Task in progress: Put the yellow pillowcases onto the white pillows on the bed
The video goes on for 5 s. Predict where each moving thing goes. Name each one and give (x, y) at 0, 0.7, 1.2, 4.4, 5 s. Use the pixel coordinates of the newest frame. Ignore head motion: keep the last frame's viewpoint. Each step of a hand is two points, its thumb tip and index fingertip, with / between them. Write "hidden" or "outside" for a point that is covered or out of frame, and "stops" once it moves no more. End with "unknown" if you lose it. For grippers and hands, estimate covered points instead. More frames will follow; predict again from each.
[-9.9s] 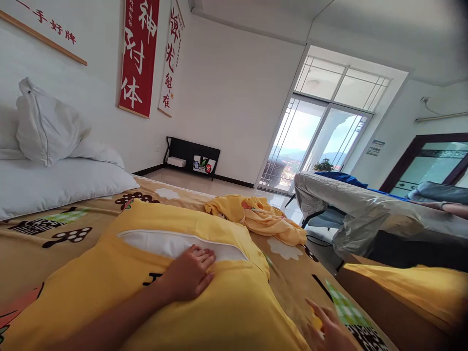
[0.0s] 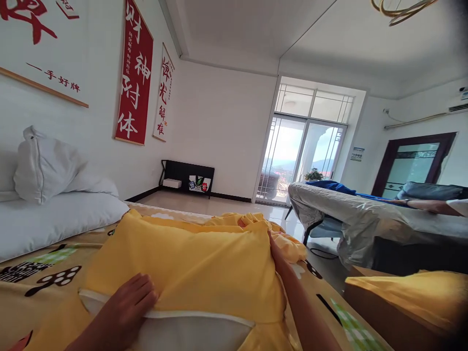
white pillow in yellow pillowcase: (183, 297) (192, 289) (195, 278) (209, 264) (207, 261)
left hand: (145, 293)/(159, 303) (182, 223)/(171, 228) (173, 207)/(165, 214) (261, 251)/(250, 262) (261, 254)/(254, 262)
right hand: (267, 229)/(260, 235) (276, 238)/(276, 241) (277, 236)/(271, 238) (262, 234)/(265, 237) (282, 252)/(281, 243)

